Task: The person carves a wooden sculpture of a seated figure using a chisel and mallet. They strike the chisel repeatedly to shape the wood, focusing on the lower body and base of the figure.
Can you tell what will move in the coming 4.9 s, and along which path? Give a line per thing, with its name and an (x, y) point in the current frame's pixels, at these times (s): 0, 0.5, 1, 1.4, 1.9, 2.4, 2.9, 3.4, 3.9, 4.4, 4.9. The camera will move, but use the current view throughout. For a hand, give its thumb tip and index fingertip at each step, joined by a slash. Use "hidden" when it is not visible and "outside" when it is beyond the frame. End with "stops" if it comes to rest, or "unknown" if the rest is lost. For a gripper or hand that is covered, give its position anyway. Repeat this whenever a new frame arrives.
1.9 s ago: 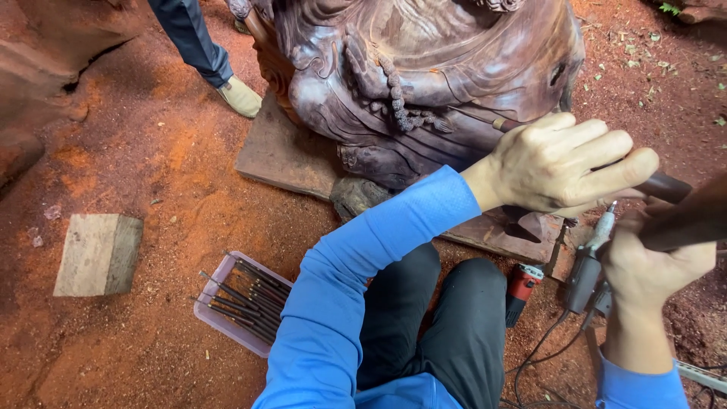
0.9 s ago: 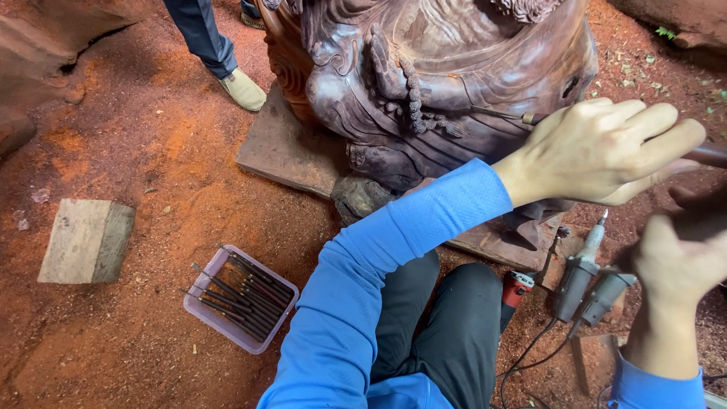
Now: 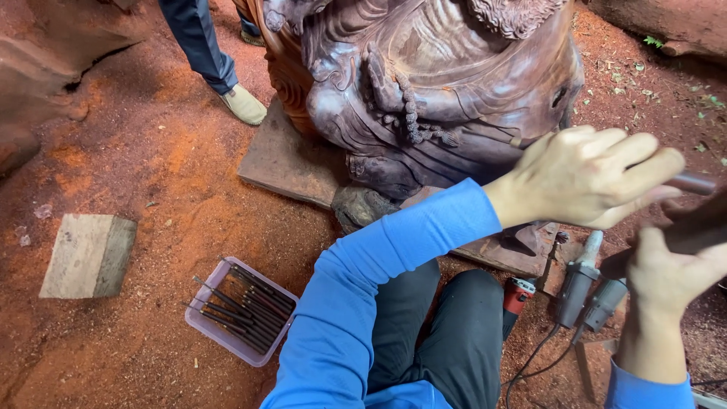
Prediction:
wood-handled carving chisel: (591, 159) (586, 118) (587, 127) (598, 127) (602, 150) (610, 137) (595, 155) (595, 158) (587, 158) (618, 149) (620, 149)
long wooden mallet: (699, 225) (707, 217) (716, 208) (723, 201) outside outside (723, 230) (712, 230) (705, 217) outside outside
left hand: (674, 190)/(665, 160) (695, 135)/(686, 104) (678, 143)/(680, 110) (678, 145)/(683, 113) (685, 189)/(683, 153) (703, 155)/(690, 127) (678, 192)/(681, 154) (672, 198)/(675, 163) (662, 195)/(659, 165) (711, 184)/(699, 148) (679, 158)/(700, 137)

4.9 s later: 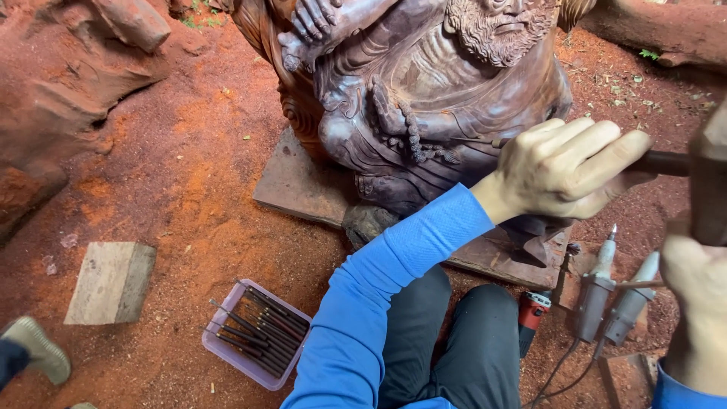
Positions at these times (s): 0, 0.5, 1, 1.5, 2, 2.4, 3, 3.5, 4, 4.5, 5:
wood-handled carving chisel: (574, 152) (559, 181) (542, 213) (421, 317) (449, 321) (549, 268) (548, 210) (553, 218) (551, 213) (532, 222) (567, 212)
long wooden mallet: (710, 193) (693, 236) (639, 255) (572, 312) (531, 362) (577, 319) (600, 302) (578, 279) (575, 275) (563, 281) (655, 299)
left hand: (625, 158)/(640, 138) (615, 206)/(625, 188) (606, 248)/(601, 222) (450, 322)/(446, 320) (501, 340)/(506, 324) (608, 320)/(601, 289) (604, 252)/(589, 229) (605, 255)/(588, 238) (602, 262)/(586, 233) (603, 270)/(583, 239) (636, 258)/(620, 231)
right hand: (710, 210)/(703, 203) (652, 233)/(656, 260) (585, 256)/(588, 260) (529, 334)/(536, 322) (480, 352)/(484, 343) (503, 335)/(505, 352) (512, 320)/(511, 326) (499, 303)/(497, 314) (496, 305)/(494, 314) (493, 314)/(498, 324) (576, 289)/(592, 287)

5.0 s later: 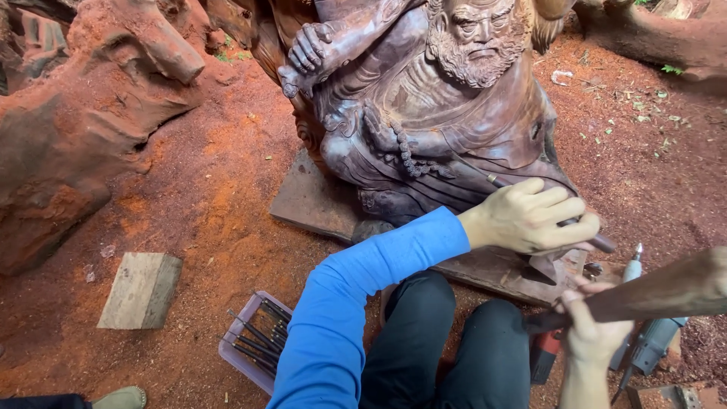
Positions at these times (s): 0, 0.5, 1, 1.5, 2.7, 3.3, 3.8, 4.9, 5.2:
wood-handled carving chisel: (534, 202) (558, 165) (557, 168) (552, 173) (544, 193) (543, 191) (537, 188) (527, 193) (533, 189)
long wooden mallet: (647, 298) (691, 220) (690, 209) (697, 203) (662, 305) (665, 251) (662, 247) (624, 274) (668, 290)
left hand: (598, 243)/(585, 219) (618, 169)/(628, 154) (616, 180)/(624, 158) (608, 189)/(615, 166) (607, 229)/(601, 208) (603, 225)/(599, 204) (599, 222)/(588, 202) (586, 217)/(581, 207) (582, 203)/(584, 200)
right hand: (568, 290)/(584, 287) (661, 225)/(665, 218) (658, 226)/(670, 186) (651, 216)/(654, 210) (564, 304)/(573, 306) (585, 262)/(593, 260) (571, 259)/(577, 256) (554, 279)/(561, 279) (582, 274)/(588, 285)

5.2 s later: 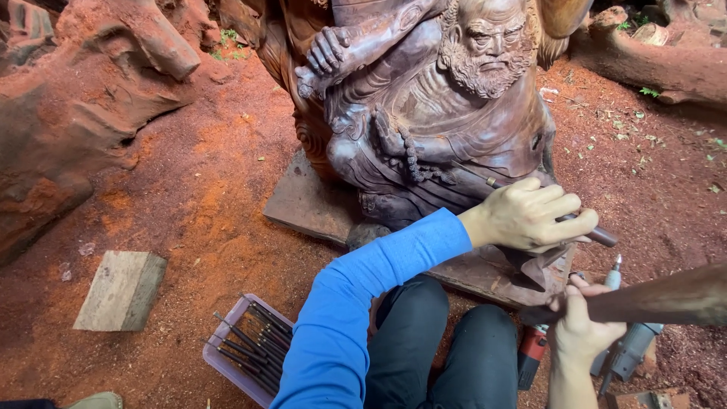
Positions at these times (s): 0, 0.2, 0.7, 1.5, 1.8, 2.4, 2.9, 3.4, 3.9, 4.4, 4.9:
wood-handled carving chisel: (534, 201) (527, 202) (526, 200) (521, 202) (511, 194) (526, 215) (522, 211) (519, 206) (520, 203) (501, 205) (523, 210)
long wooden mallet: (653, 302) (619, 257) (606, 261) (587, 267) (590, 261) (560, 333) (634, 294) (636, 286) (631, 273) (582, 256) (642, 295)
left hand: (582, 217)/(583, 214) (575, 222)/(577, 213) (571, 214)/(572, 213) (574, 224)/(571, 215) (565, 214)/(557, 208) (578, 256)/(573, 234) (574, 250)/(566, 226) (574, 249)/(569, 222) (575, 243)/(564, 221) (558, 244)/(550, 218) (572, 253)/(576, 228)
right hand: (572, 286)/(578, 296) (554, 271)/(562, 266) (541, 275)/(544, 272) (535, 284)/(538, 279) (530, 278)/(530, 275) (501, 348)/(503, 360) (529, 295)/(533, 310) (534, 290)/(540, 308) (522, 290)/(531, 307) (506, 297)/(515, 309) (535, 295)/(539, 315)

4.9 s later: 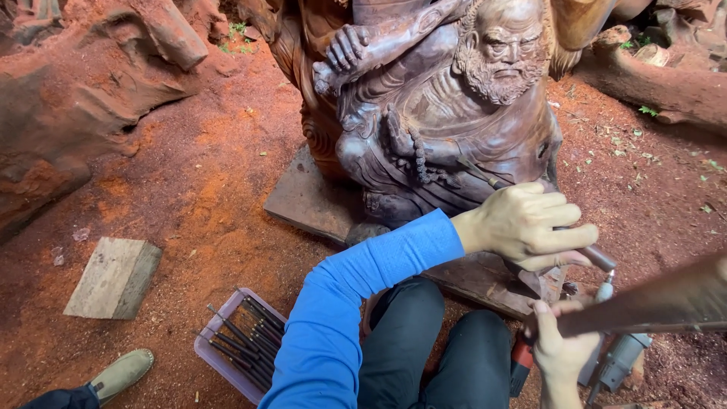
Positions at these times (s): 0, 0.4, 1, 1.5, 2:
wood-handled carving chisel: (536, 212) (536, 208) (531, 200) (529, 196) (525, 212)
long wooden mallet: (647, 304) (646, 279) (643, 299) (617, 265) (638, 320)
left hand: (585, 257)/(588, 233) (590, 246)/(588, 219) (590, 242)/(582, 216) (585, 232)/(575, 209) (578, 257)/(576, 230)
right hand: (540, 300)/(543, 320) (544, 294)/(551, 308) (535, 297)/(542, 315) (515, 296)/(520, 311) (536, 305)/(540, 326)

